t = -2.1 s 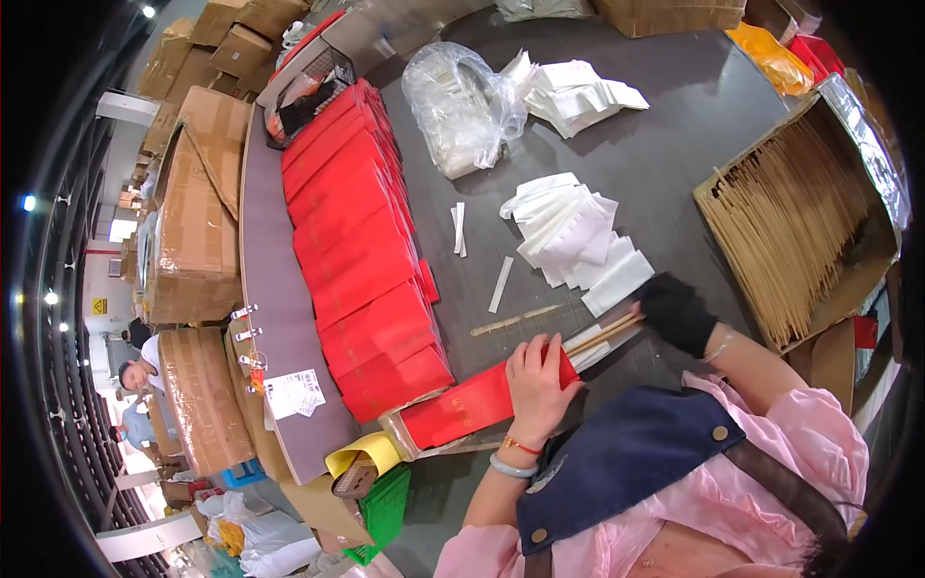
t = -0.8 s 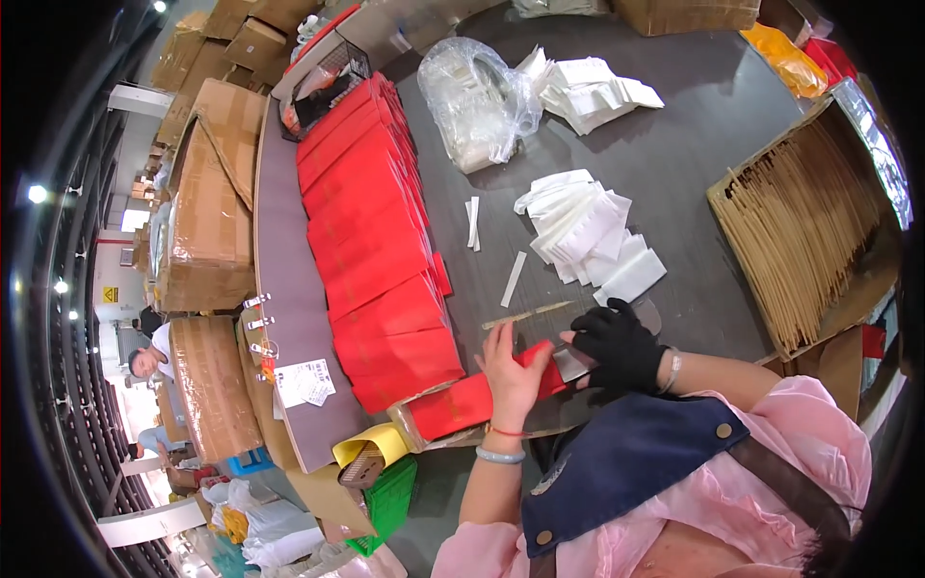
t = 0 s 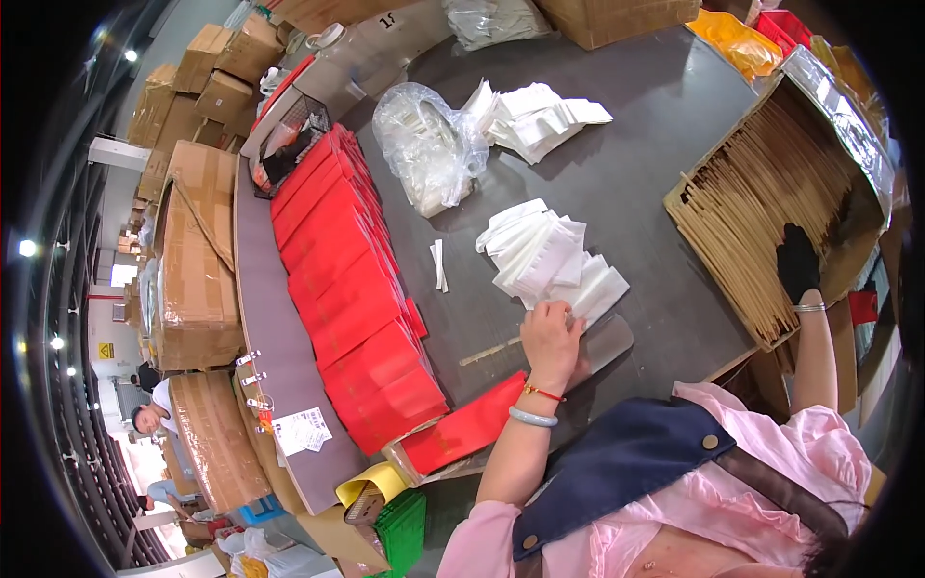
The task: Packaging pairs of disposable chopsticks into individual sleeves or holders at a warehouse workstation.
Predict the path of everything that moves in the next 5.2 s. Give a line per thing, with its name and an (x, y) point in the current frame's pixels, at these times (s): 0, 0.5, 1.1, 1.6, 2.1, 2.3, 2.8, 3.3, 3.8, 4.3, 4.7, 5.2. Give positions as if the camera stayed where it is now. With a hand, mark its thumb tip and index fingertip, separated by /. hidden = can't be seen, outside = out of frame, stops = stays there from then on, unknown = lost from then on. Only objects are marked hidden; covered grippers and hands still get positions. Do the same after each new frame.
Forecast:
metal guide scoop: (600, 348) (600, 348) (600, 348) (600, 348) (600, 348) (600, 348) (610, 317) (584, 363) (596, 356) stops
red paper sleeve: (465, 425) (465, 425) (463, 435) (468, 429) (473, 424) (470, 427) (372, 395) (372, 395) (372, 395) hidden hidden hidden
red paper sleeve: hidden hidden hidden hidden hidden hidden (484, 418) (456, 435) (471, 427) (471, 427) (471, 427) (461, 432)
pair of wooden chopsticks: hidden (715, 207) (577, 361) (597, 351) (598, 343) hidden hidden hidden hidden hidden hidden hidden
paper-wrapped toothpick: (524, 306) (577, 298) hidden hidden hidden hidden hidden hidden hidden hidden hidden hidden
folded white napkin: (590, 299) (600, 299) (578, 362) (578, 362) (582, 350) hidden hidden hidden hidden hidden hidden hidden
folded white napkin: hidden hidden hidden hidden hidden hidden hidden hidden hidden (598, 289) (595, 300) (576, 367)
left hand: (580, 322)/(569, 310) (567, 321)/(561, 318) (568, 397)/(543, 362) (576, 392)/(561, 357) (579, 388)/(560, 351) (575, 376)/(561, 344) (445, 372)/(440, 354) (538, 388)/(487, 369) (454, 287)/(446, 284) (583, 313)/(576, 304) (584, 323)/(571, 316) (546, 403)/(525, 373)
right hand: (783, 244)/(784, 230) (760, 236)/(755, 220) (609, 347)/(605, 343) (629, 326)/(631, 318) (626, 318)/(628, 310) (568, 376)/(564, 353) (634, 338)/(634, 289) (599, 387)/(586, 344) (628, 316)/(621, 278) (776, 244)/(782, 228) (778, 247)/(780, 235) (654, 328)/(638, 319)

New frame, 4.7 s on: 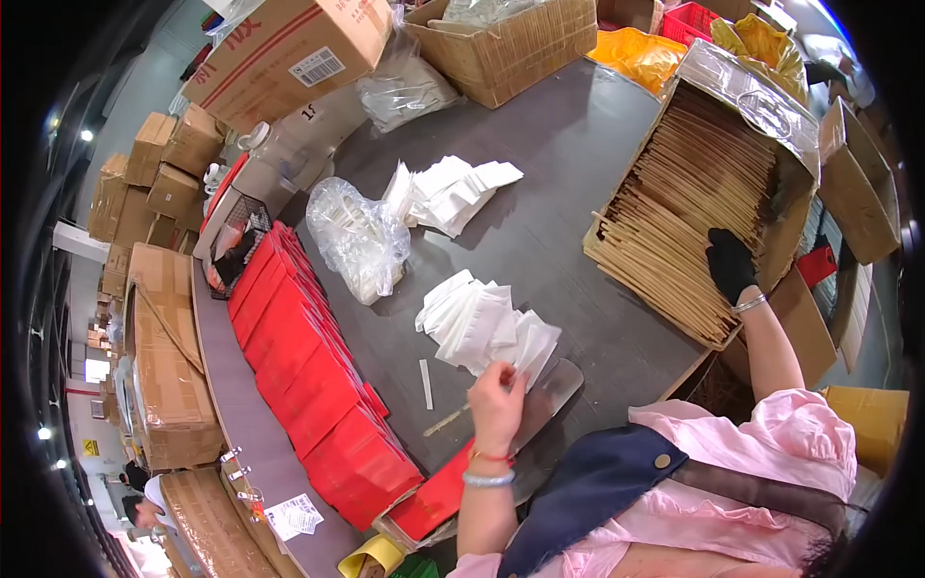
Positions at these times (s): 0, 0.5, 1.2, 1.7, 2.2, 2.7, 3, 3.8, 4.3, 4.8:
metal guide scoop: (549, 397) (549, 397) (539, 404) (546, 390) (524, 423) (545, 399) (545, 399) (545, 399) (545, 399) (530, 400)
red paper sleeve: (437, 494) (429, 496) (442, 491) (349, 462) (349, 462) hidden hidden hidden hidden hidden
pair of wooden chopsticks: hidden hidden hidden hidden hidden hidden hidden (512, 370) (539, 396) hidden
folded white napkin: (533, 351) (530, 416) hidden hidden hidden hidden hidden hidden hidden hidden
folded white napkin: hidden (525, 359) (525, 359) (525, 359) (525, 359) (525, 359) (528, 359) (534, 407) (530, 411) hidden
left hand: (527, 375)/(513, 372) (510, 454)/(482, 432) (510, 447)/(512, 427) (506, 443)/(452, 435) (458, 409)/(431, 403) (509, 383)/(504, 384) (520, 380)/(510, 376) (513, 432)/(503, 426) (525, 448)/(495, 418) (490, 448)/(490, 433)
right hand: (708, 245)/(708, 233) (596, 362)/(578, 358) (553, 415)/(527, 382) (568, 404)/(553, 364) (545, 422)/(525, 386) (715, 249)/(717, 236) (713, 244)/(714, 233) (576, 353)/(561, 345) (564, 376)/(559, 366) (562, 408)/(543, 373)

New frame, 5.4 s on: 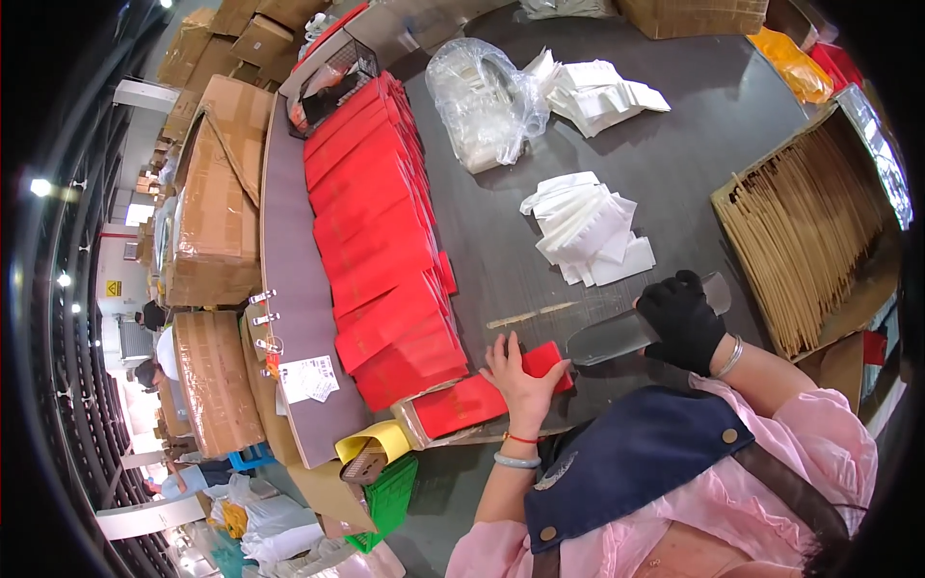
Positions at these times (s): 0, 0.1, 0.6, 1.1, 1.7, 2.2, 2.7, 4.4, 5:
metal guide scoop: (629, 331) (625, 335) (601, 343) (618, 333) stops
clear plastic bag of wrapped toothpicks: (484, 104) (484, 104) (484, 104) (488, 87) (493, 105) (493, 105) (482, 111) (468, 123) (472, 112)
bundle of wrapped toothpicks: hidden hidden hidden hidden hidden hidden hidden (447, 94) (428, 95)
red paper sleeve: (477, 399) (478, 397) (478, 395) (513, 368) stops
left hand: (565, 362)/(511, 335) (566, 363)/(512, 336) (569, 361)/(515, 330) (491, 126)/(488, 109) (413, 129)/(415, 124) (454, 136)/(449, 122) (458, 98)/(448, 101) (469, 109)/(460, 71) (440, 111)/(446, 81)
right hand: (645, 352)/(642, 306) (645, 357)/(640, 312) (599, 377)/(592, 332) (671, 308)/(681, 277) (679, 313)/(684, 285) (680, 315)/(682, 287) unknown

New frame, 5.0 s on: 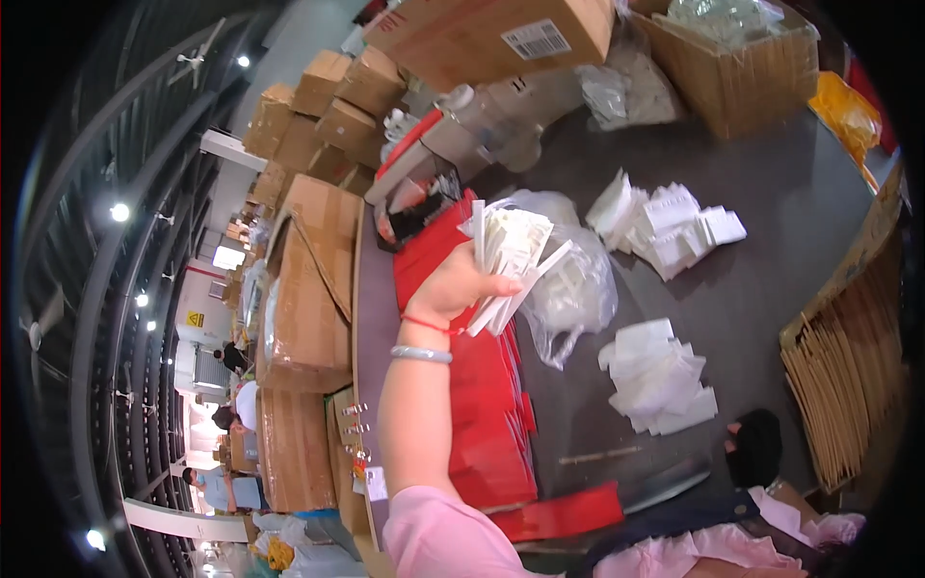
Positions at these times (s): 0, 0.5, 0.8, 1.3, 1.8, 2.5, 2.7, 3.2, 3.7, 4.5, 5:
bundle of wrapped toothpicks: (509, 260) (583, 397) (582, 389) (578, 400) stops
red paper sleeve: (556, 516) (556, 516) (556, 516) (556, 516) (556, 516) (556, 516) (556, 516) (549, 522) (524, 510) (482, 454) hidden
pair of wooden chopsticks: hidden hidden hidden hidden hidden (758, 413) (692, 443) (678, 461) hidden hidden hidden
folded white napkin: hidden hidden hidden hidden (671, 383) (684, 465) (680, 472) (654, 479) hidden hidden hidden
left hand: (520, 287)/(525, 241) (583, 427)/(568, 372) (591, 424)/(579, 368) (638, 410)/(635, 405) (653, 399)/(648, 392) (673, 481)/(673, 469) (670, 484)/(671, 462) (640, 506)/(630, 469) (598, 502)/(606, 490) (622, 487)/(589, 460) (597, 412)/(592, 412)
right hand: (730, 445)/(734, 426) (731, 446)/(734, 428) (735, 444)/(736, 426) (783, 424)/(786, 408) (862, 381)/(867, 369) (805, 422)/(804, 413) (749, 444)/(740, 434) (720, 441)/(716, 434) (697, 485)/(700, 448) (648, 509)/(648, 471) (871, 369)/(879, 348)

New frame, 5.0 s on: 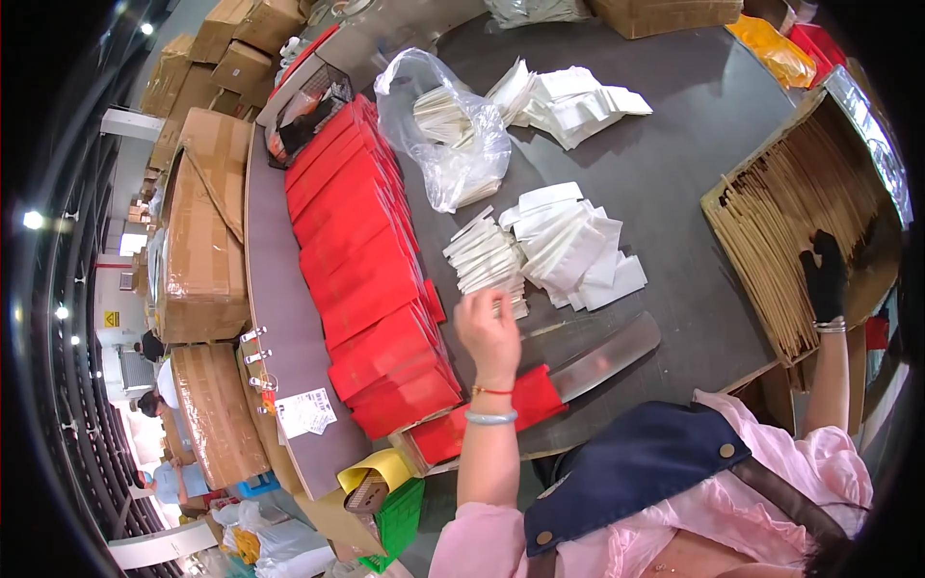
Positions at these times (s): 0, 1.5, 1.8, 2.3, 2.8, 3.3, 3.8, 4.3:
metal guide scoop: (607, 357) (607, 357) (607, 357) (601, 349) (622, 339) (584, 367) (602, 353) (602, 353)
red paper sleeve: (465, 423) (469, 428) (482, 423) (486, 420) (384, 374) hidden hidden hidden
red paper sleeve: hidden hidden hidden hidden (467, 430) (469, 425) (487, 435) (487, 435)
pair of wooden chopsticks: hidden (617, 341) (587, 367) hidden hidden hidden hidden hidden
left hand: (506, 296)/(500, 296) (561, 395)/(548, 370) (578, 400)/(559, 359) (574, 387)/(579, 356) (553, 384)/(498, 360) (548, 379)/(504, 353) (515, 344)/(508, 344) (558, 289)/(544, 284)
right hand: (802, 252)/(808, 233) (671, 336)/(655, 325) (602, 369)/(596, 357) (610, 372)/(599, 324) (641, 362)/(639, 314) (583, 400)/(573, 355) (791, 254)/(795, 234) (800, 260)/(806, 245)

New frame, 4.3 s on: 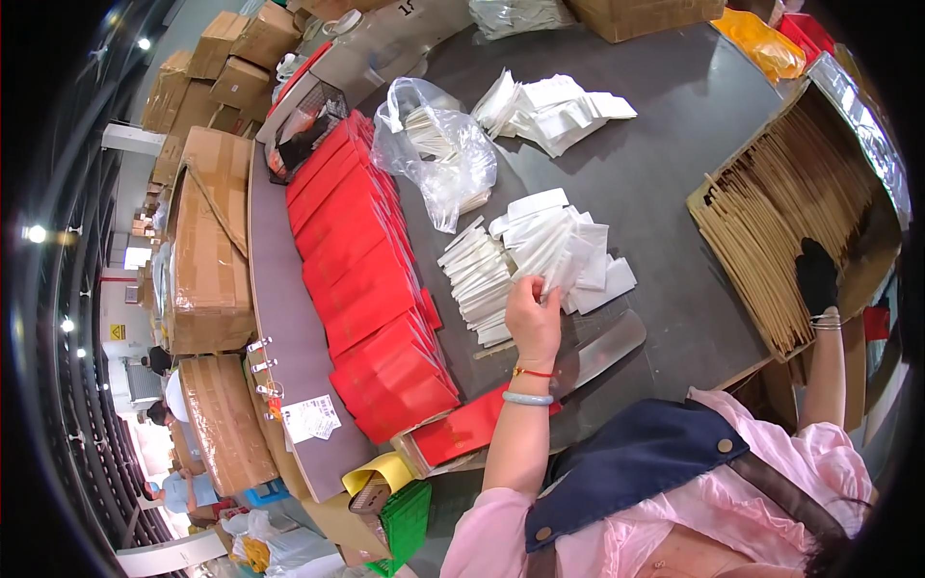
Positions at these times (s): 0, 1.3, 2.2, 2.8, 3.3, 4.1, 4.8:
red paper sleeve: (470, 426) (485, 417) (393, 395) hidden hidden hidden hidden
red paper sleeve: hidden hidden (451, 423) (483, 420) stops
folded white napkin: hidden hidden hidden hidden (589, 256) (596, 358) hidden
left hand: (557, 290)/(544, 286) (576, 383)/(578, 347) (556, 385)/(502, 363) (508, 340)/(505, 336) (588, 289)/(575, 291) (582, 383)/(570, 358) (585, 384)/(569, 346)
right hand: (800, 256)/(806, 240) (600, 373)/(594, 336) (627, 378)/(617, 332) (763, 253)/(768, 225) (793, 257)/(796, 242) (668, 320)/(655, 305) (594, 371)/(585, 350)

